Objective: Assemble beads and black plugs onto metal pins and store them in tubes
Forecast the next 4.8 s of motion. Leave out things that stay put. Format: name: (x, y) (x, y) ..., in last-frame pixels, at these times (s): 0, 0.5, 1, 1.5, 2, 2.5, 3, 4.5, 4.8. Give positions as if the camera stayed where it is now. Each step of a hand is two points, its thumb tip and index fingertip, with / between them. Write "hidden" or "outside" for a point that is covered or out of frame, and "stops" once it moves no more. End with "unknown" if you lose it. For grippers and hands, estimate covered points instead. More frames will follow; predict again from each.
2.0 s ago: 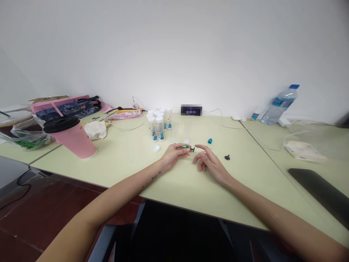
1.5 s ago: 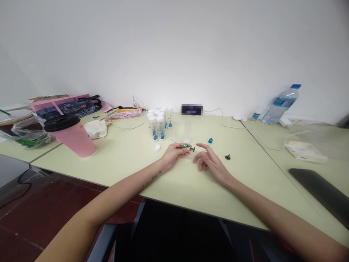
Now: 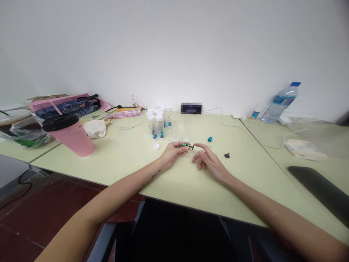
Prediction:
left hand: (190, 148)/(190, 144) (190, 149)/(190, 144) (190, 149)/(190, 144) (190, 149)/(190, 144) (190, 148)/(190, 144) (190, 149)/(190, 144) (190, 149)/(190, 144) (194, 153)/(195, 151) (194, 155)/(194, 151)
right hand: (200, 150)/(193, 146) (200, 151)/(193, 146) (200, 150)/(193, 146) (200, 150)/(193, 146) (200, 150)/(193, 144) (200, 150)/(193, 145) (200, 150)/(192, 150) (195, 156)/(197, 159) (197, 153)/(197, 157)

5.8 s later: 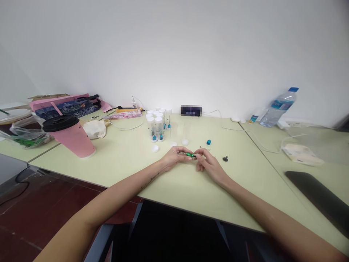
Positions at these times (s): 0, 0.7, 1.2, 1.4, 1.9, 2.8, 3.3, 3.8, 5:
left hand: (192, 160)/(192, 154) (191, 157)/(190, 151) (191, 156)/(190, 151) (190, 156)/(190, 151) (191, 155)/(190, 150) (190, 155)/(189, 150) (190, 155)/(189, 150) (191, 155)/(190, 151) (192, 153)/(190, 154)
right hand: (197, 155)/(195, 158) (200, 152)/(194, 156) (203, 151)/(194, 152) (204, 151)/(195, 151) (204, 150)/(193, 149) (205, 150)/(194, 150) (204, 151)/(194, 152) (202, 151)/(194, 154) (201, 152)/(196, 157)

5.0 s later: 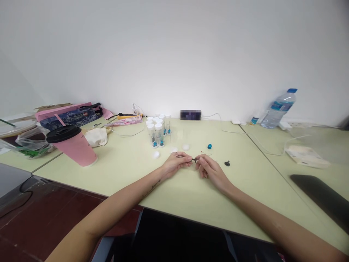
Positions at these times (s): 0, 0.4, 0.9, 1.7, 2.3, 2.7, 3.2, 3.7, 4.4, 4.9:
right hand: (201, 158)/(196, 163) (196, 163)/(196, 163) (201, 159)/(194, 156) (200, 160)/(193, 154) (202, 159)/(194, 153) (201, 160)/(194, 154) (201, 159)/(193, 155) (201, 160)/(194, 156) (201, 158)/(197, 162) (204, 157)/(196, 158)

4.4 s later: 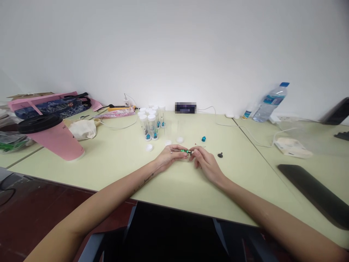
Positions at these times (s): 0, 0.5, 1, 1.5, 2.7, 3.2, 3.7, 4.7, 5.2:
right hand: (195, 150)/(191, 153) (199, 149)/(190, 150) (198, 149)/(190, 149) (193, 152)/(192, 163) (190, 155)/(191, 156) (191, 154)/(192, 151) (191, 154)/(192, 151) (199, 148)/(192, 155) (193, 152)/(193, 163)

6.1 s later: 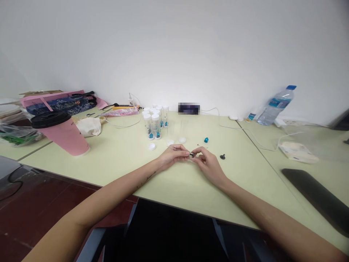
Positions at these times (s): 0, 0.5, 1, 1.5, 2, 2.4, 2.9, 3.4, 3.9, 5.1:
right hand: (192, 156)/(192, 155) (194, 153)/(194, 162) (192, 155)/(194, 160) (193, 155)/(195, 163) (194, 153)/(195, 165) (192, 155)/(194, 151) (194, 153)/(194, 159) (197, 150)/(193, 151) (194, 152)/(194, 163) (195, 150)/(190, 161)

